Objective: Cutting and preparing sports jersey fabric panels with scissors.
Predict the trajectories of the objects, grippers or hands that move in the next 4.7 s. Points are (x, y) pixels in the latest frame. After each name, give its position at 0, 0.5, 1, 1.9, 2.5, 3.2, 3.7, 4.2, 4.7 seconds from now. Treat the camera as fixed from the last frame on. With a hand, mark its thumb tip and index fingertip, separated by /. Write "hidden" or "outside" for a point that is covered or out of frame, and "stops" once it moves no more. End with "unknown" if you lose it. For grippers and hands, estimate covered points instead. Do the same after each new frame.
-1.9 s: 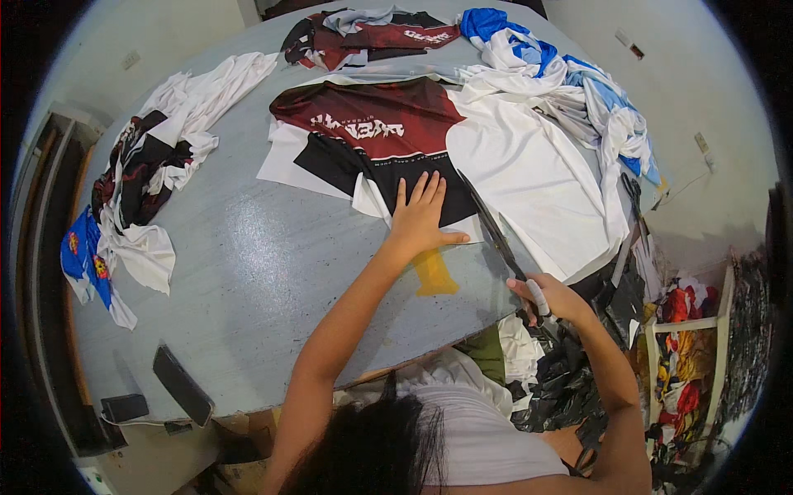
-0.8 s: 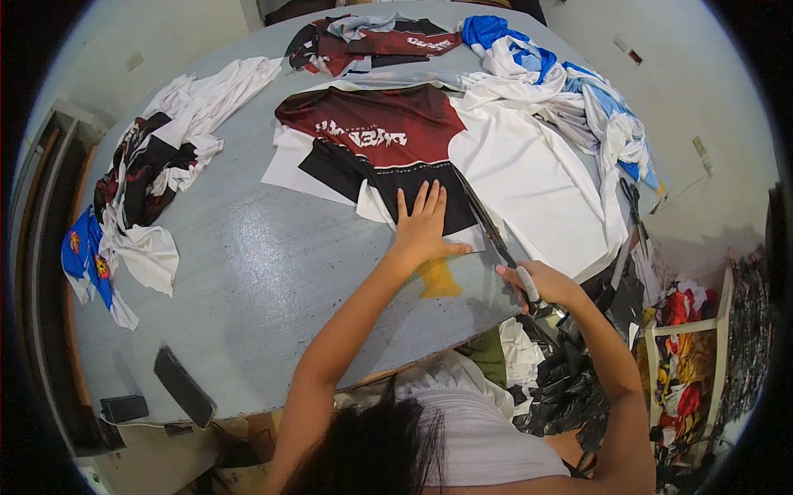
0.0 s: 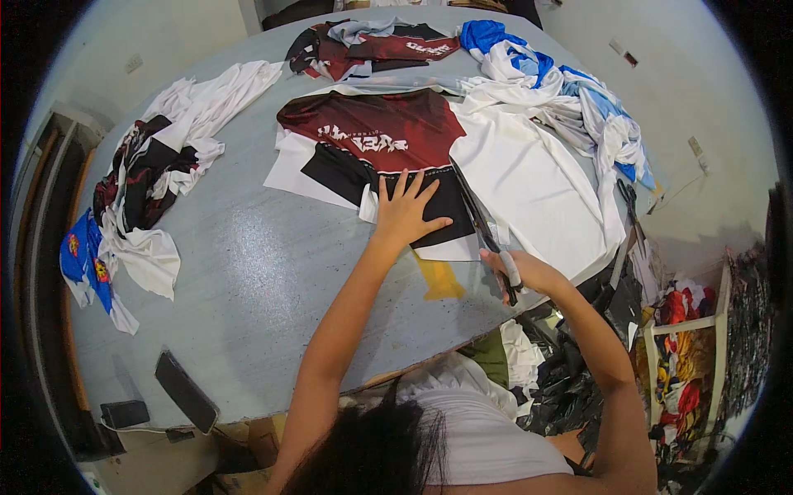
large black tailor's scissors: (487, 235) (484, 238) (477, 238) (476, 235) (478, 258) (482, 314) (486, 319) (484, 317) (512, 321)
maroon, black and white printed jersey fabric: (404, 146) (402, 148) (401, 149) (400, 153) (400, 156) (399, 223) (422, 231) stops
right hand: (484, 249)/(500, 285) (477, 251)/(496, 286) (474, 246)/(489, 284) (466, 246)/(481, 280) (480, 274)/(479, 300) (485, 357)/(483, 363) (482, 373)/(480, 374) (474, 372)/(484, 376) (524, 359)/(513, 374)

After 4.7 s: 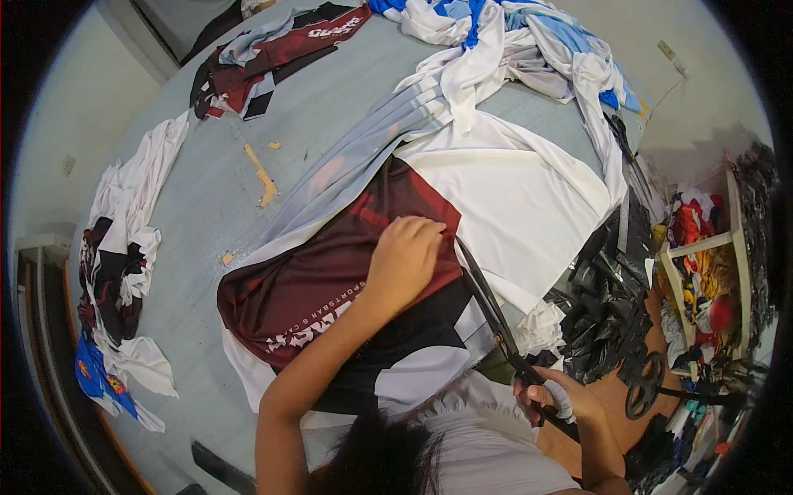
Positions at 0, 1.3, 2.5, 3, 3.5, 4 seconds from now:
large black tailor's scissors: (507, 339) (485, 343) (475, 340) (468, 340) stops
maroon, black and white printed jersey fabric: (382, 260) (375, 268) hidden hidden (371, 273) (370, 271)
left hand: (442, 245)/(440, 224) (445, 300)/(442, 221) unknown
right hand: (526, 387)/(519, 394) (488, 406)/(496, 399) (461, 401)/(476, 399) (451, 396)/(461, 402) (450, 395)/(459, 402) (448, 394)/(452, 402)

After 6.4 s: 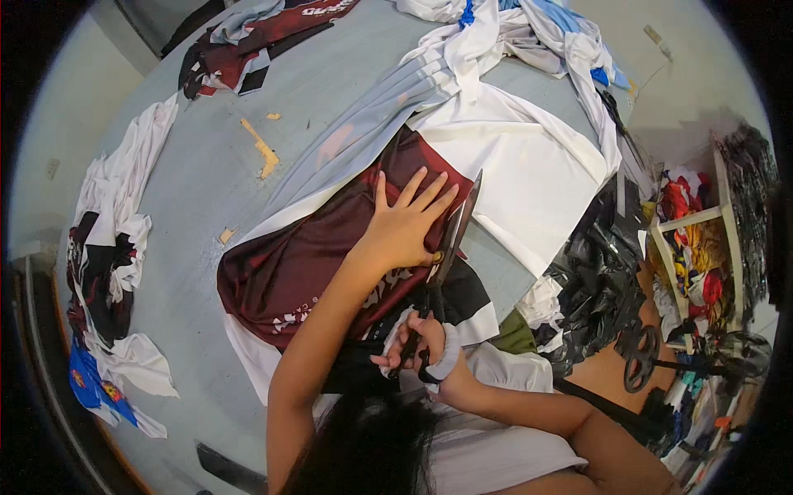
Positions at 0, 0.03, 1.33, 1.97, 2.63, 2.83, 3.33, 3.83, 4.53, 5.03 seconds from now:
large black tailor's scissors: (437, 276) (437, 276) (441, 264) (445, 262) (439, 265) (439, 266) (536, 301) (541, 296) (528, 305) (518, 285)
right hand: (413, 317)/(410, 337) (412, 317)/(409, 337) (417, 293)/(411, 322) (423, 294)/(414, 319) (418, 301)/(411, 312) (416, 302)/(410, 314) (544, 347)/(537, 346) (549, 337)/(547, 336) (527, 347)/(535, 351) (520, 326)/(523, 329)

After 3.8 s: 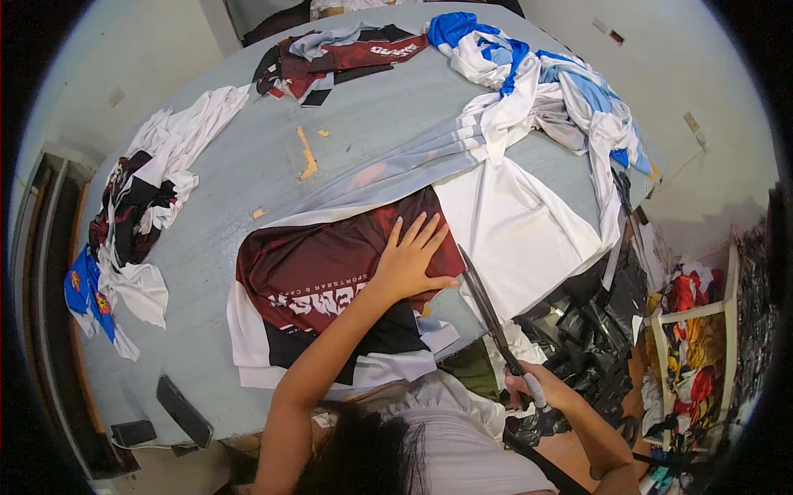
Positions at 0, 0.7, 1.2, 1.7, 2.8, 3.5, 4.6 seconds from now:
large black tailor's scissors: (499, 337) (484, 339) (478, 318) (473, 316) (471, 303) (571, 284) (579, 192)
maroon, black and white printed jersey fabric: (372, 262) hidden hidden (369, 265) hidden (369, 260) (410, 235)
right hand: (502, 379)/(504, 382) (478, 382)/(487, 391) (474, 358)/(481, 368) (473, 356)/(479, 371) (470, 337)/(485, 357) (576, 327)/(582, 327) (427, 264)/(430, 234)

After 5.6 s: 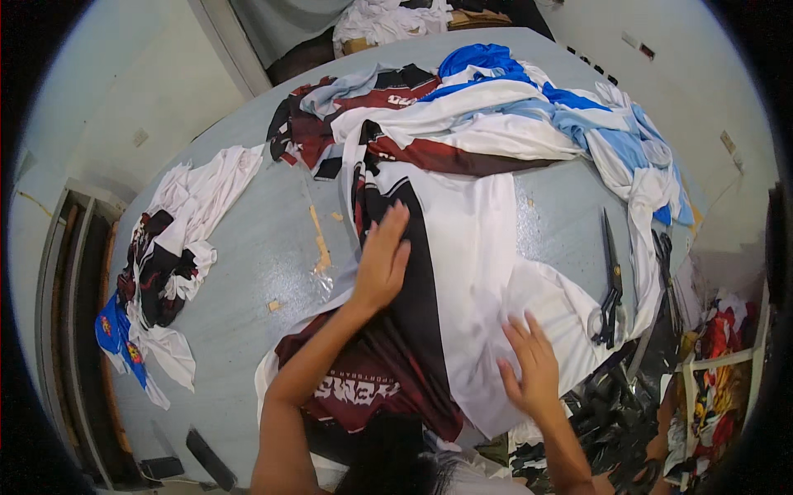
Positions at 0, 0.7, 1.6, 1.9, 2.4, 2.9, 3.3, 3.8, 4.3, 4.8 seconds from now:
large black tailor's scissors: (613, 278) (613, 272) (510, 450) (492, 434) (484, 416) (485, 413) (475, 399) (467, 388) (458, 374) (444, 359)
maroon, black and white printed jersey fabric: (403, 324) (367, 338) stops
left hand: (401, 239)/(394, 206) (435, 358)/(437, 325) (446, 387)/(448, 331) (447, 392)/(435, 324) unknown
right hand: (494, 371)/(497, 335) (611, 301)/(623, 291) (516, 486)/(519, 484) (487, 476)/(502, 472) (478, 458)/(496, 455) (482, 455)/(505, 457) (471, 441)/(497, 444) (464, 425)/(492, 435) (452, 407)/(480, 421) (437, 383)/(456, 402)

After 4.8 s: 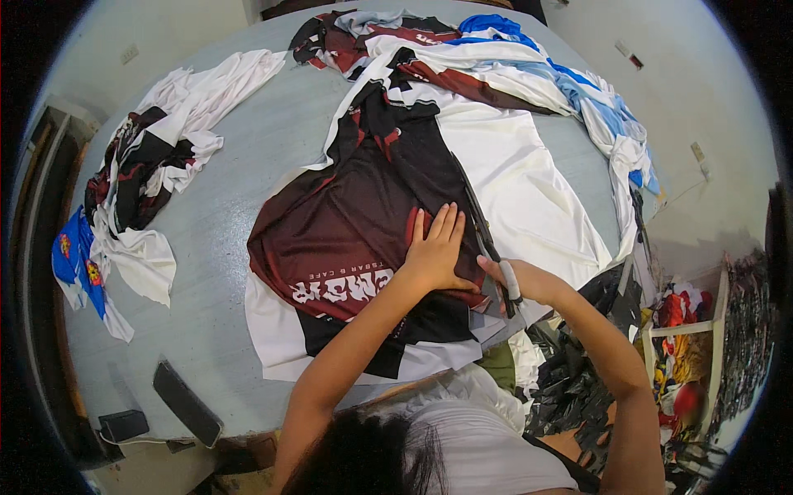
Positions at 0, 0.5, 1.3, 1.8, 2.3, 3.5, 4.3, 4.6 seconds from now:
large black tailor's scissors: (487, 236) (486, 234) (481, 235) (480, 232) (478, 233) (466, 205) (461, 194) (462, 189)
left hand: (473, 284)/(459, 211) (452, 220)/(437, 160) unknown
right hand: (483, 259)/(489, 292) (485, 265)/(494, 301) (477, 266)/(496, 307) (475, 262)/(492, 303) (472, 264)/(488, 298) (452, 256)/(461, 241) (447, 243)/(460, 234) (444, 230)/(460, 239)

